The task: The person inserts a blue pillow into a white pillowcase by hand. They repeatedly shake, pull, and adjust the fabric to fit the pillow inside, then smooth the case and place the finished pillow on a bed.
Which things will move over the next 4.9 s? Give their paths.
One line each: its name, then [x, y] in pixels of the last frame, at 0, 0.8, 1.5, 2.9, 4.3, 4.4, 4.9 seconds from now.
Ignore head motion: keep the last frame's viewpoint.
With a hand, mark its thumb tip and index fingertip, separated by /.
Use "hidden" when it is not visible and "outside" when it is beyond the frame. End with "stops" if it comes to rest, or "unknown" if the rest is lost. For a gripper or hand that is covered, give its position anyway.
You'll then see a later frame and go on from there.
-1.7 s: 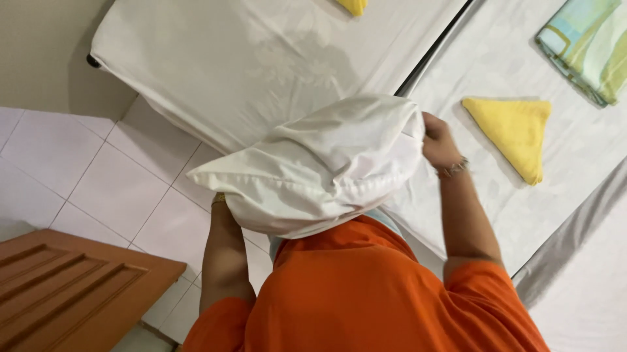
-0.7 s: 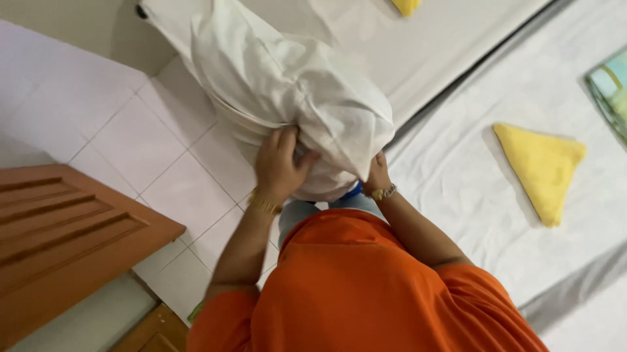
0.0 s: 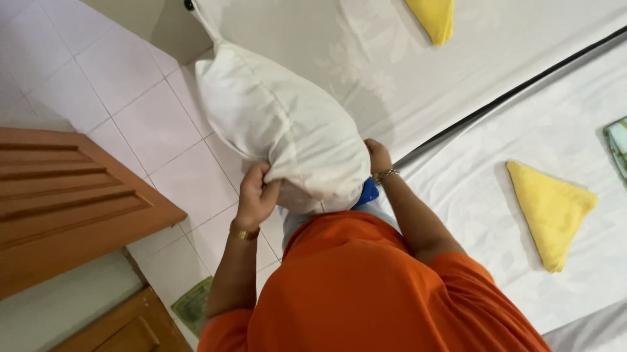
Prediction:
white pillowcase: [292, 132] [378, 91] [357, 109] [310, 104] [332, 74] [333, 100] [337, 176]
blue pillow with Z pattern: [367, 193] [267, 155] [302, 201] [297, 204] [295, 182] [285, 198] [282, 213]
left hand: [279, 176]/[277, 173] [329, 111]/[328, 109] [300, 139]/[293, 129] [311, 164]/[306, 165] [234, 110]/[231, 110] [226, 129]/[223, 131] [258, 150]/[262, 147]
right hand: [360, 142]/[359, 140] [365, 133]/[359, 138] [310, 173]/[320, 174] [321, 123]/[319, 116] [380, 158]/[392, 146] [376, 198]/[380, 177] [333, 281]/[338, 275]

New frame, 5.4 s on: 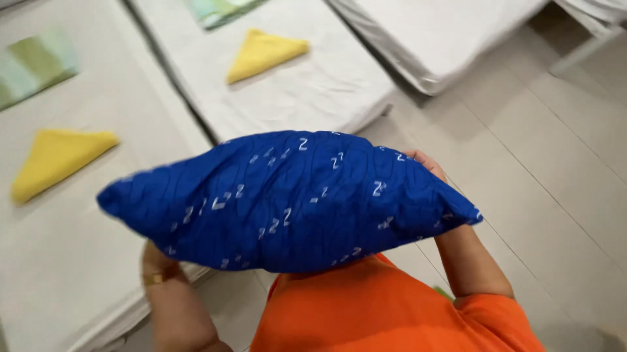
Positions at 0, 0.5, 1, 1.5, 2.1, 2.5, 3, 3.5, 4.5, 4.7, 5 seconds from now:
white pillowcase: [333, 220] [619, 237] outside outside outside outside outside outside outside outside outside
blue pillow with Z pattern: [292, 200] [451, 216] [512, 144] [564, 109] outside outside outside outside outside outside outside
left hand: [161, 201]/[167, 184] [322, 174]/[316, 129] [504, 184]/[516, 157] [553, 8]/[547, 26] [623, 60]/[625, 59] [614, 54]/[606, 59] outside outside outside outside outside
right hand: [405, 162]/[399, 157] [542, 222]/[532, 212] [617, 167]/[610, 160] outside outside outside outside outside outside outside outside

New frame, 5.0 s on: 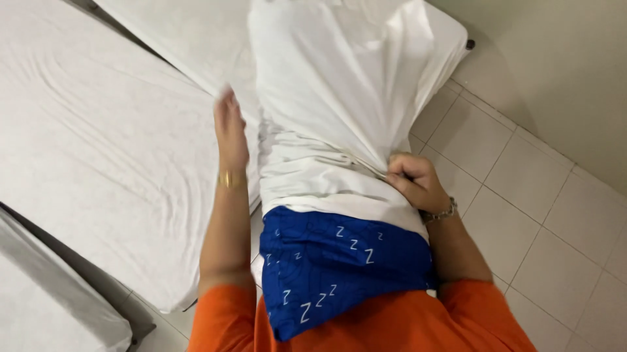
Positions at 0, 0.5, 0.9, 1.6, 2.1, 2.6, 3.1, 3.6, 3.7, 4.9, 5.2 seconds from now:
white pillowcase: [338, 108] [309, 51] [289, 55] [293, 41] [293, 31] [288, 46] [270, 54] [288, 57] [303, 57] [296, 50] [300, 49]
blue pillow with Z pattern: [341, 262] [325, 188] [313, 145] [337, 103] [327, 96] [327, 106] [252, 83] [251, 85] [260, 78] [324, 83] [301, 77]
left hand: [235, 102]/[234, 90] [250, 19]/[262, 19] [241, 78]/[245, 79] [285, 84]/[282, 78] [276, 70]/[281, 74] [267, 79]/[260, 71] [294, 94]/[282, 57] [305, 73]/[304, 58] [303, 66]/[303, 50] [272, 69]/[261, 47] [241, 31]/[246, 28]
right hand: [389, 175]/[393, 180] [370, 66]/[366, 66] [341, 82]/[340, 76] [352, 56]/[346, 51] [325, 102]/[320, 84] [308, 102]/[297, 79] [335, 107]/[330, 111] [348, 92]/[343, 96] [368, 82]/[365, 87] [328, 90]/[341, 51] [322, 95]/[315, 66]

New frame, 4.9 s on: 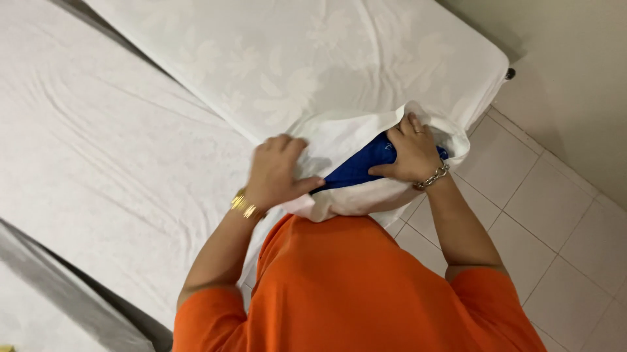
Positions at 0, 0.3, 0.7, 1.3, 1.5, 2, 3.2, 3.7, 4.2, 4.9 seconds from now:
white pillowcase: [343, 142] [344, 129] [354, 114] [335, 145] [337, 142] [342, 143] [349, 156] [342, 152] [338, 147] [383, 125]
blue pillow with Z pattern: [367, 164] [343, 162] [353, 167] [347, 180] [356, 181] [354, 184] [345, 194] [340, 184] [336, 185] [395, 157]
left hand: [321, 179]/[310, 155] [279, 109]/[284, 105] [298, 108]/[308, 111] [285, 114]/[280, 108] [341, 225]/[347, 215] [318, 221]/[307, 223] [287, 212]/[281, 205] [277, 208]/[270, 204] [281, 192]/[280, 189] [339, 144]/[339, 136]
right hand: [372, 175]/[387, 129] [366, 182]/[361, 153] [356, 145]/[367, 125] [325, 240]/[322, 228] [341, 247]/[337, 243] [364, 240]/[355, 228] [359, 214]/[351, 206] [323, 195]/[288, 168] [351, 187]/[323, 189] [390, 216]/[385, 209]

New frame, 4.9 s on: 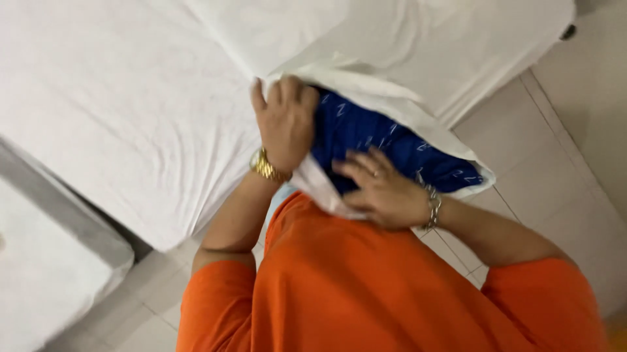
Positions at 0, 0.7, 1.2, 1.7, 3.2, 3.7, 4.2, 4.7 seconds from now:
white pillowcase: [372, 98] [394, 143] [386, 136] [366, 162] [358, 144] [374, 150] [380, 134] [388, 145]
blue pillow with Z pattern: [377, 142] [349, 113] [359, 110] [366, 122] [409, 129] [389, 119] [410, 115] hidden
left hand: [314, 111]/[316, 100] [393, 124]/[400, 141] [327, 143]/[319, 128] [315, 121]/[316, 112] [279, 148]/[265, 137] [362, 137]/[352, 103] [345, 101]/[333, 78] [420, 120]/[422, 119]
right hand: [354, 208]/[351, 199] [442, 116]/[451, 113] [424, 108]/[423, 93] [345, 144]/[350, 142] [413, 113]/[407, 104] [419, 139]/[417, 138] [384, 181]/[381, 163] [372, 199]/[370, 188]

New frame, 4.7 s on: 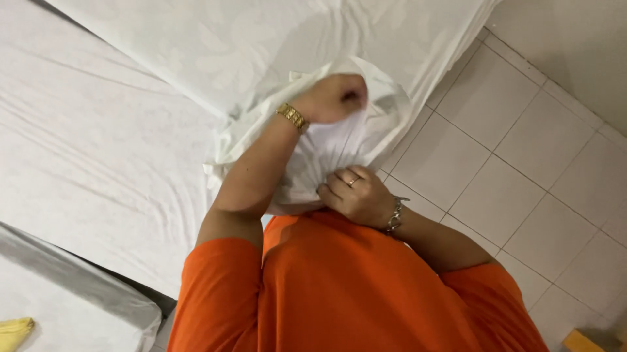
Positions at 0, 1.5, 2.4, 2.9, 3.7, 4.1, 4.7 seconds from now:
white pillowcase: [333, 142] [310, 141] [307, 138] [332, 154] [293, 162] [312, 151] [309, 66]
blue pillow with Z pattern: hidden [282, 118] [292, 137] [298, 148] [234, 147] hidden hidden
left hand: [360, 110]/[362, 109] [259, 129]/[255, 122] [253, 159]/[252, 147] [279, 162]/[283, 164] [209, 153]/[207, 148] [218, 183]/[201, 177] [76, 55]/[68, 51]
right hand: [329, 196]/[324, 186] [305, 168]/[295, 138] [293, 174]/[276, 149] [295, 216]/[288, 213] [339, 136]/[336, 110] [424, 126]/[420, 115] [497, 52]/[492, 42]

